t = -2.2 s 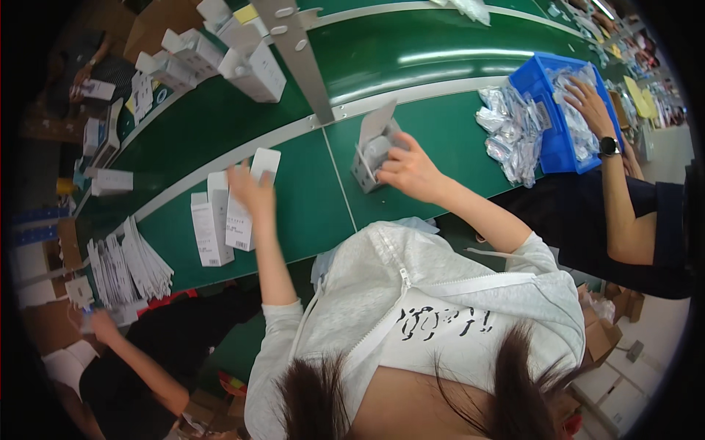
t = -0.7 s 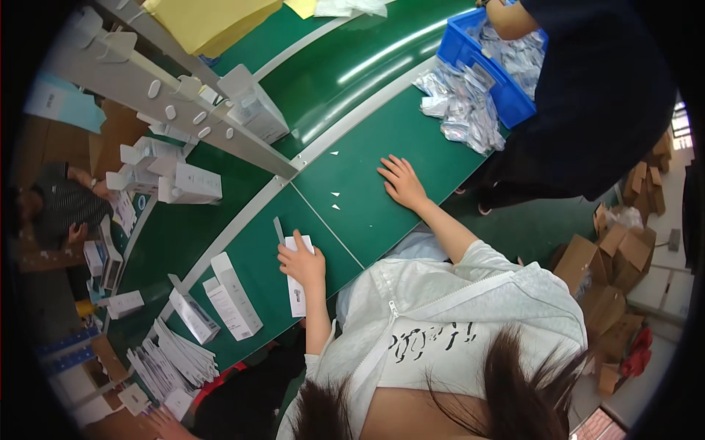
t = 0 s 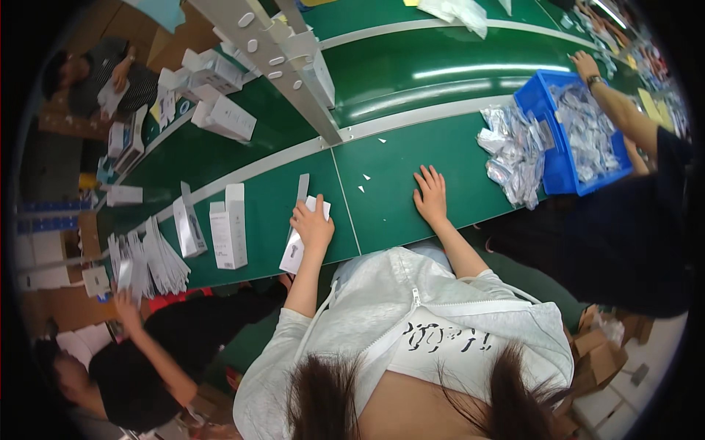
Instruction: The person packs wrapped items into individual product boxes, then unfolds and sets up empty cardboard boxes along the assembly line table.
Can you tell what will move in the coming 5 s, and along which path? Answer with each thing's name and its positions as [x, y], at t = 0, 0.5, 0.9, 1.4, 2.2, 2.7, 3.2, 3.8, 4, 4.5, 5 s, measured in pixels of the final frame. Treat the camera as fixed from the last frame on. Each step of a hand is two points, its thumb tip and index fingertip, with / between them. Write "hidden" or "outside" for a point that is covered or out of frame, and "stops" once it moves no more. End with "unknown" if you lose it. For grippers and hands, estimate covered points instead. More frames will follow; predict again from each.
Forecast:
empty white product box: [302, 235] [301, 237] [341, 217] [357, 210] [289, 233] [307, 234] [349, 212] [364, 176] [365, 182] [362, 182] [365, 176]
empty white product box: [229, 233] [229, 233] [229, 233] [229, 233] [229, 233] [229, 233] [229, 233] [313, 223] [317, 212] [315, 216] [319, 223]
empty white product box: [188, 228] [188, 228] [188, 228] [188, 228] [188, 228] [215, 220] [248, 229] [280, 240] stops
empty white product box: hidden [199, 208] [199, 208] [199, 208] [199, 208] [241, 207] [278, 205] [274, 199] [272, 197] [272, 203] [283, 210]
left hand: [325, 217]/[317, 197] [326, 216]/[319, 196] [359, 203]/[346, 176] [359, 192]/[344, 167] [198, 209]/[178, 204] [233, 226]/[209, 223] [263, 227]/[235, 220] [322, 221]/[307, 195] [319, 204]/[302, 181] [305, 197]/[282, 188] outside
right hand: [417, 191]/[417, 175] [416, 191]/[416, 173] [396, 192]/[394, 164] [361, 197]/[358, 168] [280, 218]/[290, 194] [302, 216]/[314, 197] [355, 195]/[367, 176] [376, 201]/[390, 154] stops

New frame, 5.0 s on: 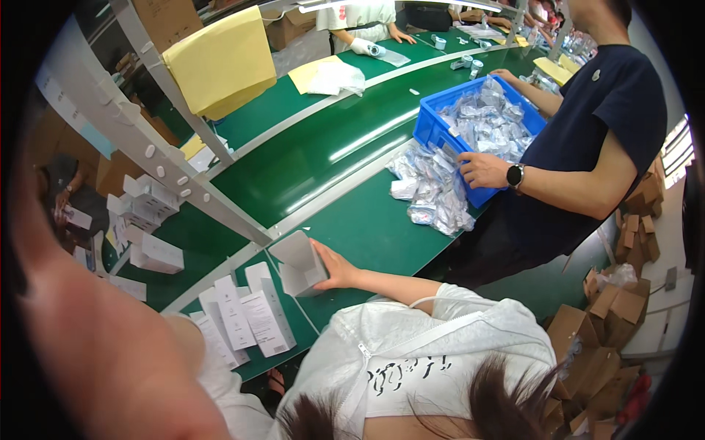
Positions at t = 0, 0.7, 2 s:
left hand: [172, 394]/[82, 289] [87, 274]/[40, 173] unknown

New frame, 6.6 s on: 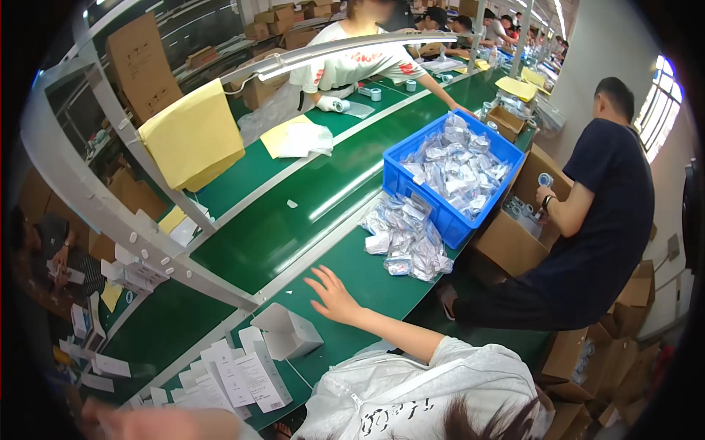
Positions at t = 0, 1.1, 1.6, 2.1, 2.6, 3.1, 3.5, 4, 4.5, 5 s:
left hand: [151, 439]/[106, 418] [281, 323]/[261, 301] stops

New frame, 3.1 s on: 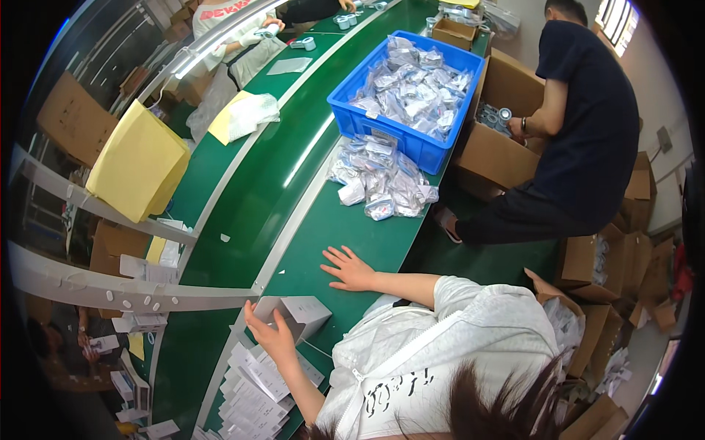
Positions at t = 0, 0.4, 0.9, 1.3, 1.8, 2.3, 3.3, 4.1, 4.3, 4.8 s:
left hand: [276, 314]/[249, 301] [275, 313]/[248, 301] [274, 314]/[247, 301] [274, 312]/[248, 300] [276, 313]/[251, 301] [280, 313]/[253, 298] [279, 313]/[249, 299] [280, 319]/[241, 306] [273, 327]/[231, 325] [302, 350]/[296, 301]

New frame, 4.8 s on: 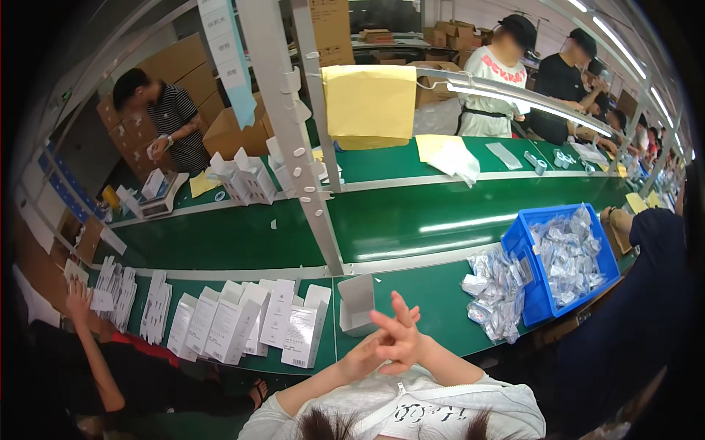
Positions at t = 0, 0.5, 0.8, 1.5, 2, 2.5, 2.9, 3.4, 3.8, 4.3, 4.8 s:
left hand: [383, 340]/[405, 308] [372, 350]/[404, 326] [358, 335]/[391, 319] [329, 324]/[328, 306] [344, 322]/[334, 296] [340, 325]/[339, 302] [340, 330]/[341, 316] [340, 326]/[340, 311] [339, 325]/[345, 313] stops
right hand: [376, 380]/[357, 365] [384, 344]/[366, 315] [361, 364]/[341, 334] [363, 329]/[366, 305] [369, 314]/[372, 290] [369, 315]/[366, 290] [372, 312]/[365, 300] [371, 313]/[365, 302] [378, 309]/[371, 298] stops

